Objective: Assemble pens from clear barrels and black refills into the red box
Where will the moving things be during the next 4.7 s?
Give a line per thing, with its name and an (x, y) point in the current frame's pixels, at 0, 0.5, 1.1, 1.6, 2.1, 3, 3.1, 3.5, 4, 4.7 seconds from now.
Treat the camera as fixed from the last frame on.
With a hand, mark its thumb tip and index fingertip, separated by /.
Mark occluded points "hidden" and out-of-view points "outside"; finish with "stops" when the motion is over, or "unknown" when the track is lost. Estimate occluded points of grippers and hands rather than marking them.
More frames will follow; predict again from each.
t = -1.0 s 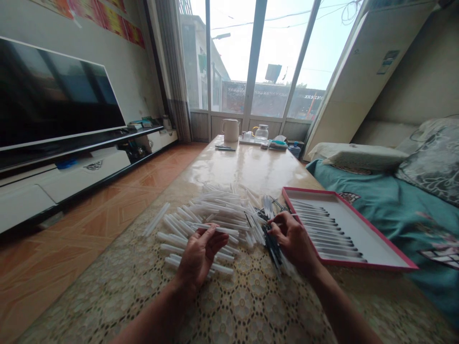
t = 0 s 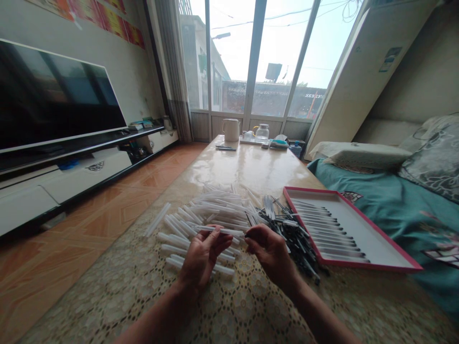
clear pen barrel: (221, 230) (222, 231) (223, 232) (225, 233) (224, 233) (225, 234) (225, 234) (226, 234) (226, 234) (244, 224)
left hand: (221, 229)/(218, 227) (223, 230)/(220, 229) (226, 230)/(222, 230) (228, 232)/(224, 231) (227, 231)/(224, 230) (226, 230)/(223, 230) (227, 231)/(223, 231) (227, 231)/(223, 231) (229, 232)/(225, 232) (213, 227)/(220, 215)
right hand: (247, 240)/(247, 238) (247, 240)/(247, 238) (247, 240)/(247, 239) (252, 235)/(252, 251) (249, 238)/(248, 249) (248, 241)/(246, 243) (249, 240)/(248, 252) (249, 238)/(251, 255) (247, 238)/(251, 254) (251, 237)/(248, 240)

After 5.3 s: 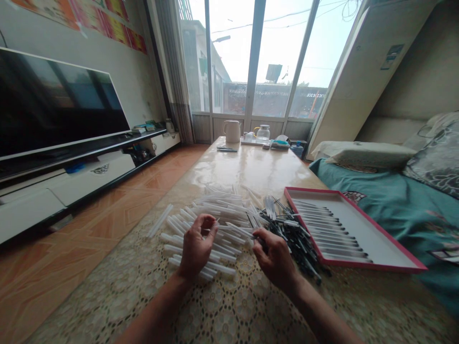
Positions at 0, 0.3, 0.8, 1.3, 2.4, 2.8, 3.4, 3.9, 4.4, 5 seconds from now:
clear pen barrel: (244, 232) (244, 235) (237, 238) (234, 241) (297, 197) (310, 197) (304, 202) (310, 203) stops
left hand: (220, 227)/(217, 224) (221, 225)/(221, 223) (225, 228)/(223, 234) (223, 228)/(224, 237) (224, 229)/(223, 220) (223, 230)/(223, 221) (221, 229)/(221, 221) (225, 235)/(228, 236) (229, 236)/(228, 243) (227, 229)/(229, 233)
right hand: (257, 242)/(251, 242) (259, 246)/(256, 244) (253, 246)/(251, 248) (245, 248)/(249, 255) (296, 199)/(291, 202) (317, 201)/(313, 200) (311, 203)/(302, 200) (255, 258)/(251, 259) (254, 252)/(251, 253) (282, 234)/(281, 227)

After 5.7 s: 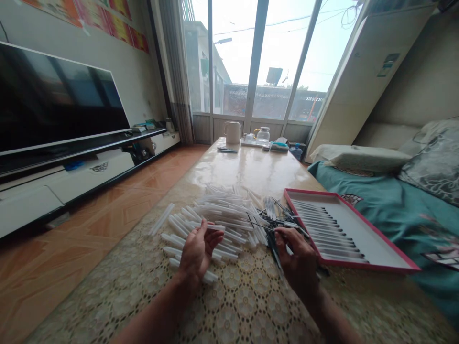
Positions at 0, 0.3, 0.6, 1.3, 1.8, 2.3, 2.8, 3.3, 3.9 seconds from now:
clear pen barrel: (209, 227) (211, 227) (218, 231) (218, 229) (219, 231) (227, 235) (231, 237) stops
black pen refill: (267, 227) (248, 235) (246, 238) hidden hidden hidden hidden hidden hidden
left hand: (207, 222)/(211, 224) (207, 223)/(211, 225) (219, 226)/(224, 230) (217, 227)/(219, 228) (220, 228)/(220, 229) (229, 234)/(228, 232) (236, 236)/(234, 236) stops
right hand: (279, 236)/(275, 233) (269, 245)/(265, 244) (263, 248)/(258, 246) (287, 242)/(283, 239) (272, 241)/(268, 241) (254, 248)/(250, 243) (255, 248)/(252, 243) (254, 247)/(255, 240) (256, 245)/(256, 249)

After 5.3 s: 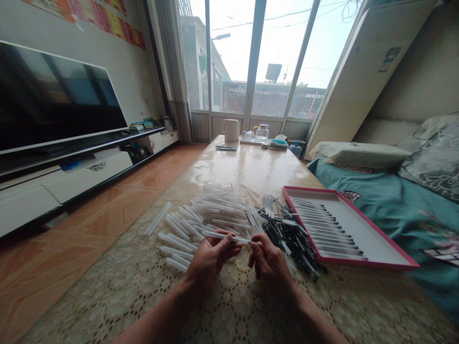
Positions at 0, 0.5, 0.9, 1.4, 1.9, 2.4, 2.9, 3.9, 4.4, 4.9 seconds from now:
clear pen barrel: (229, 237) (228, 238) (229, 238) (231, 246) (253, 232) (245, 235) (241, 240) (241, 245) (232, 251) (237, 245)
left hand: (235, 236)/(232, 237) (235, 237)/(234, 237) (235, 237)/(234, 238) (246, 250)/(247, 250) (222, 248)/(228, 250) (208, 259)/(218, 256) (211, 259)/(219, 258) (226, 232)/(222, 240) (226, 230)/(223, 240) (227, 230)/(227, 232)
right hand: (252, 242)/(250, 247) (253, 241)/(253, 254) (253, 242)/(253, 255) (248, 252)/(240, 247) (259, 241)/(255, 241) (256, 246)/(250, 241) (256, 251)/(252, 247) (255, 253)/(253, 256) (245, 253)/(247, 260) (245, 248)/(247, 263)

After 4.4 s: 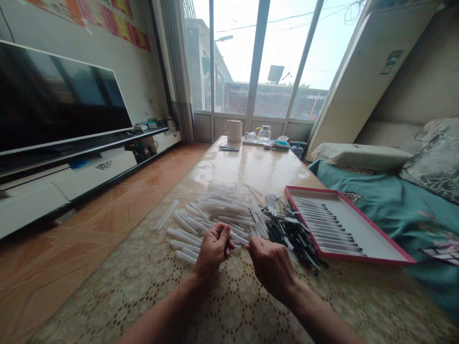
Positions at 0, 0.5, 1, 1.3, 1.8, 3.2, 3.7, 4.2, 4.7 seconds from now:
clear pen barrel: (240, 243) (244, 237) (309, 193) (303, 192) hidden (307, 196) stops
clear pen barrel: hidden hidden hidden hidden hidden (217, 223) (218, 224) (213, 222) (229, 230)
black pen refill: hidden hidden hidden hidden hidden hidden (275, 213) (248, 231) hidden
left hand: (233, 225)/(229, 235) (233, 225)/(233, 227) (228, 222)/(229, 223) (228, 222)/(228, 224) (218, 215)/(219, 218) (224, 222)/(227, 223) (216, 220)/(220, 222) (211, 219)/(215, 222) (234, 227)/(236, 229)
right hand: (249, 246)/(252, 254) (250, 242)/(252, 256) (317, 196)/(314, 197) (307, 194)/(303, 196) (282, 202)/(279, 203) (280, 228)/(282, 228) (283, 219)/(283, 221) (254, 235)/(253, 236) (268, 223)/(254, 229)

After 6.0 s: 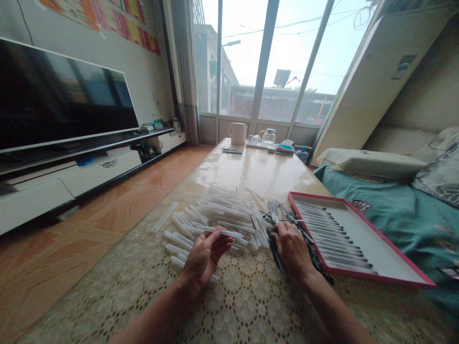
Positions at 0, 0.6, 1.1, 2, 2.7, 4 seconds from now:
left hand: (221, 230)/(222, 232) (224, 232)/(223, 232) (226, 234)/(227, 233) (229, 233)/(228, 233) (232, 235)/(231, 236) (233, 234)/(231, 235)
right hand: (278, 233)/(275, 235) (251, 245)/(251, 242) (250, 244)/(251, 244) (248, 243)/(250, 241) (252, 242)/(253, 256) (251, 244)/(251, 252)

